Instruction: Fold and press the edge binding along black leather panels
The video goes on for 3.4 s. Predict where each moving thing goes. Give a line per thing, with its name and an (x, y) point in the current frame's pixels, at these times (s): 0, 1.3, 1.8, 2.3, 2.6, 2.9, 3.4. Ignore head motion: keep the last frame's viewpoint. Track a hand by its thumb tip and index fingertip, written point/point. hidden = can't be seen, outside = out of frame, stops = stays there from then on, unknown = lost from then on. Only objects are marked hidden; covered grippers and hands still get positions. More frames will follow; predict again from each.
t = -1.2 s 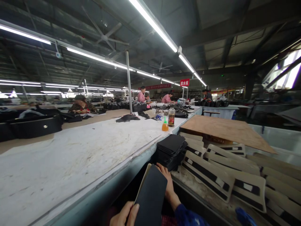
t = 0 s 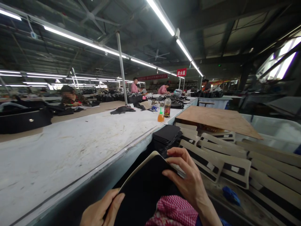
black leather panel with beige backing: (142, 191) (166, 206) (168, 206) (170, 203) (163, 196) (165, 198) (180, 204)
right hand: (163, 167)/(165, 163) (179, 167)/(184, 173) (175, 165)/(180, 171) (174, 165)/(180, 170) (177, 164)/(185, 173) (177, 164)/(184, 173) (182, 171)/(189, 178)

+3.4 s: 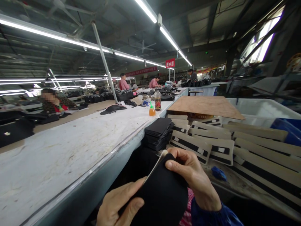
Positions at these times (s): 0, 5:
black leather panel with beige backing: (164, 195) (146, 190)
left hand: (145, 195)/(147, 179) (124, 197)/(117, 212)
right hand: (164, 162)/(174, 168) (153, 168)/(157, 179)

